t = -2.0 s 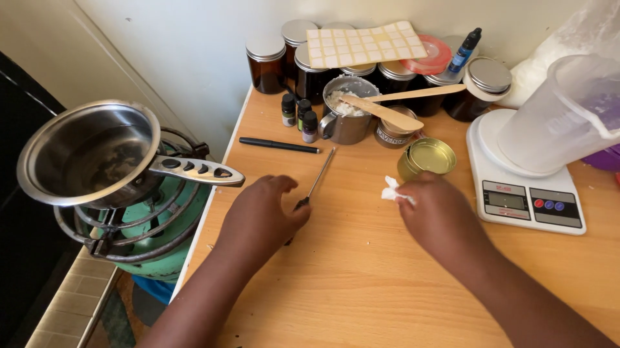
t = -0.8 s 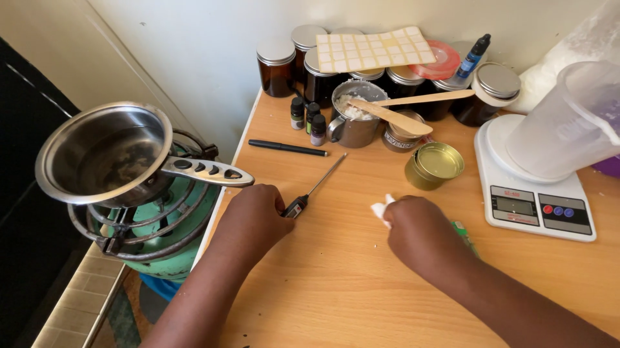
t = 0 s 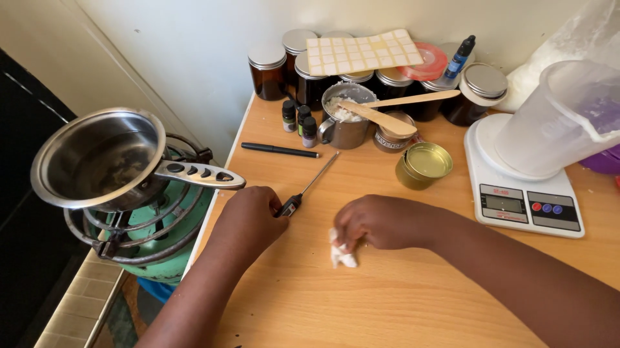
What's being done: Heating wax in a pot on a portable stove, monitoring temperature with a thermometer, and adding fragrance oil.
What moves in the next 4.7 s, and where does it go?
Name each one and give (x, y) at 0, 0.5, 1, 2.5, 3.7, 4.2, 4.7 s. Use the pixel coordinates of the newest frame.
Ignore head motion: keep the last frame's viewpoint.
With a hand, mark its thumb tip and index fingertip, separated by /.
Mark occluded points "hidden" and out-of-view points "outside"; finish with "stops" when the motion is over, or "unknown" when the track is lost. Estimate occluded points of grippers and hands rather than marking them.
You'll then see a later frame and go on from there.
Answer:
digital probe thermometer: (297, 198) (300, 195) (325, 201) (156, 121) (165, 129) (159, 123) (176, 137)
crumpled white tissue: (341, 252) (410, 226) hidden (405, 187) stops
left hand: (284, 219)/(278, 210) (294, 221)/(281, 208) (330, 233)/(322, 227) (202, 161)/(208, 169) (218, 164)/(221, 167) stops
right hand: (350, 235)/(343, 255) (415, 223)/(419, 239) (403, 216)/(393, 224) (175, 106)/(179, 91) (183, 112)/(184, 88) (178, 108)/(180, 87) (197, 124)/(204, 105)

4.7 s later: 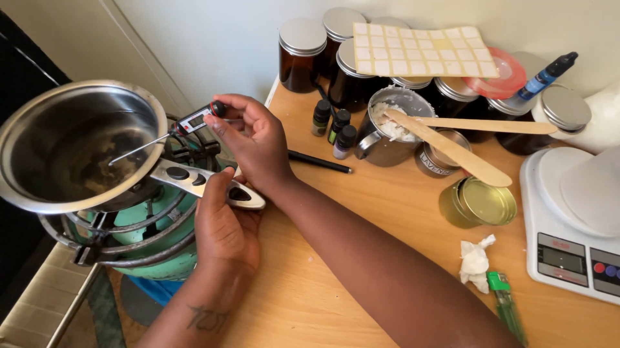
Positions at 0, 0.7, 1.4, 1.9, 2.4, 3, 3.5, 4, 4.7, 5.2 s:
digital probe thermometer: (178, 130) (164, 125) (170, 121) (172, 123) (171, 125) (164, 130) (163, 128) (164, 128) (157, 128) (157, 132)
steel saucepan: (82, 148) (86, 149) (118, 143) (111, 148) (100, 147) (93, 148) (90, 146) stops
right hand: (207, 116)/(217, 92) (188, 113)/(194, 85) (188, 118)/(187, 89) (190, 116)/(193, 85) (192, 114)/(191, 83) (186, 116)/(184, 85) (187, 116)/(184, 88) (185, 116)/(184, 87) stops

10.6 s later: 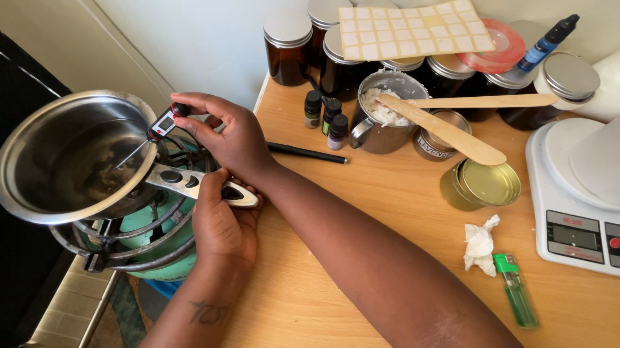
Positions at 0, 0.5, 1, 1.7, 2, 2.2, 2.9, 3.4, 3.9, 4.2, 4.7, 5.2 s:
digital probe thermometer: (154, 134) (152, 117) (144, 107) (137, 117) (142, 124) (141, 124) (137, 129) (138, 114) (145, 123) (145, 125) (145, 127) (140, 122)
left hand: (225, 171)/(229, 174) (210, 171)/(217, 175) (185, 179)/(219, 179) (188, 176)/(224, 176) (191, 179)/(219, 177) (191, 179)/(217, 176) (192, 178)/(217, 177) stops
right hand: (176, 119)/(173, 91) (165, 94)/(158, 64) (151, 74)/(147, 50) (139, 93)/(138, 67) (141, 103)/(134, 64) (139, 101)/(129, 63) (138, 111)/(132, 57) (141, 92)/(146, 64) (139, 98)/(136, 71) (144, 100)/(137, 57) (143, 88)/(130, 59) (147, 86)/(136, 56)

